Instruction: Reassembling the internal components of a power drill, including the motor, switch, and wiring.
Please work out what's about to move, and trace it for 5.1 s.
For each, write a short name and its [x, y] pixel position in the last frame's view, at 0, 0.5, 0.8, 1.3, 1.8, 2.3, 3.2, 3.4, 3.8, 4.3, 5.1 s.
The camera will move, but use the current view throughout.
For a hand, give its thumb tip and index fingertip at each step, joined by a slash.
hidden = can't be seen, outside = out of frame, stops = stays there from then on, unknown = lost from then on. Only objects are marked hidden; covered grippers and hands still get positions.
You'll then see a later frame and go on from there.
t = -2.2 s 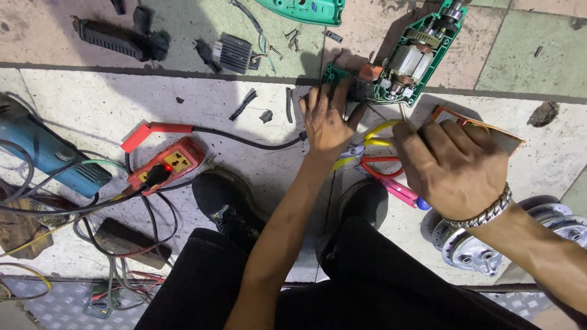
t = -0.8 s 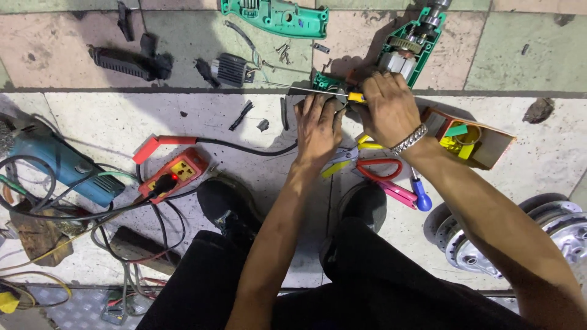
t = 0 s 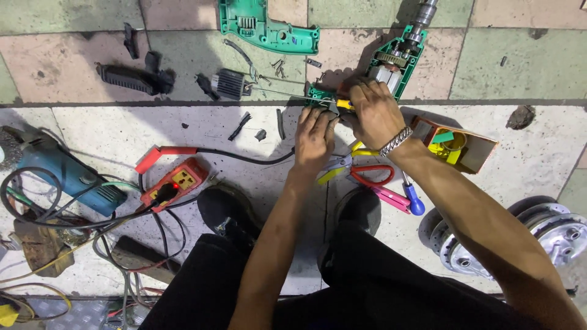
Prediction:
yellow and blue handled screwdriver: [332, 102] [333, 95] [368, 100] [411, 118] [395, 115] hidden hidden [441, 80] [353, 87] [341, 138] [331, 122]
black power cord: [251, 160] [251, 160] [251, 160] [251, 160] [251, 160] [251, 160] [251, 160] [251, 160] [246, 160] [281, 169] [286, 171]
left hand: [335, 118]/[333, 119] [334, 136]/[337, 135] [334, 137]/[332, 127] [338, 114]/[332, 89] [338, 114]/[335, 90] [335, 113]/[333, 93] [334, 114]/[331, 93] [318, 108]/[297, 80] [319, 115]/[314, 112] [284, 123]/[285, 127] [280, 119]/[278, 118]
right hand: [347, 116]/[354, 99] [351, 114]/[354, 94] [372, 111]/[387, 104] [411, 122]/[429, 125] [397, 121]/[403, 112] [358, 124]/[351, 123] [352, 108]/[355, 100] [434, 89]/[443, 82] [350, 102]/[356, 101] [311, 157]/[332, 147] [297, 145]/[326, 141]

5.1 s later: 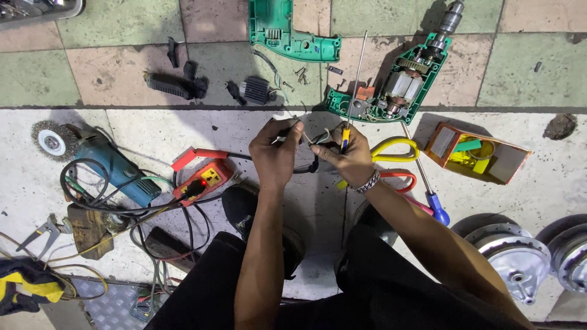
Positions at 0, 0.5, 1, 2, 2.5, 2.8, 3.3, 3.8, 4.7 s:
yellow and blue handled screwdriver: [347, 126] [341, 127] [360, 122] [353, 129] [355, 128] [365, 121] [364, 121] [339, 124] [337, 128]
black power cord: [301, 171] [298, 172] [297, 168] [299, 167] [300, 168] [301, 157] [300, 157] [293, 164] [295, 174]
left hand: [298, 122]/[296, 121] [321, 137]/[321, 132] [320, 127]/[320, 124] [322, 129]/[319, 124] [323, 129]/[321, 125] [312, 107]/[317, 112] [320, 122]/[324, 121] [288, 99]/[291, 100] [295, 95]/[296, 103]
right hand: [313, 147]/[341, 145] [310, 151]/[338, 147] [327, 138]/[354, 142] [327, 140]/[354, 149] [326, 142]/[353, 148] [331, 134]/[357, 141] [333, 135]/[357, 138] [307, 142]/[334, 143] [306, 139]/[328, 149]

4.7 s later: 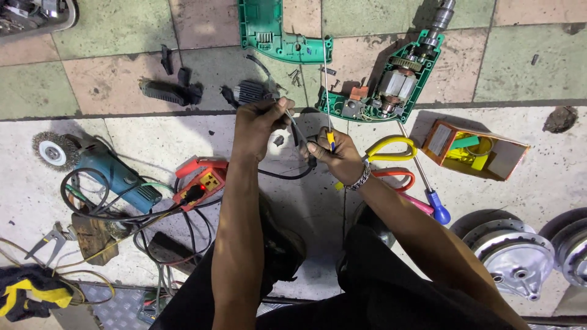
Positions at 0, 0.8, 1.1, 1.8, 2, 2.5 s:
yellow and blue handled screwdriver: [330, 131] [331, 148] [312, 179] [304, 175] stops
black power cord: [292, 177] [294, 142] [307, 146] [296, 142] [293, 143] [293, 160]
left hand: [288, 99]/[290, 106] [295, 150]/[296, 146] [308, 153]/[301, 143] [295, 123]/[298, 129] [304, 146]/[295, 147] [283, 105]/[282, 108]
right hand: [300, 143]/[322, 152] [330, 158]/[333, 160] [300, 169]/[306, 151] [300, 156]/[307, 144] [296, 158]/[303, 155] [294, 155]/[296, 151]

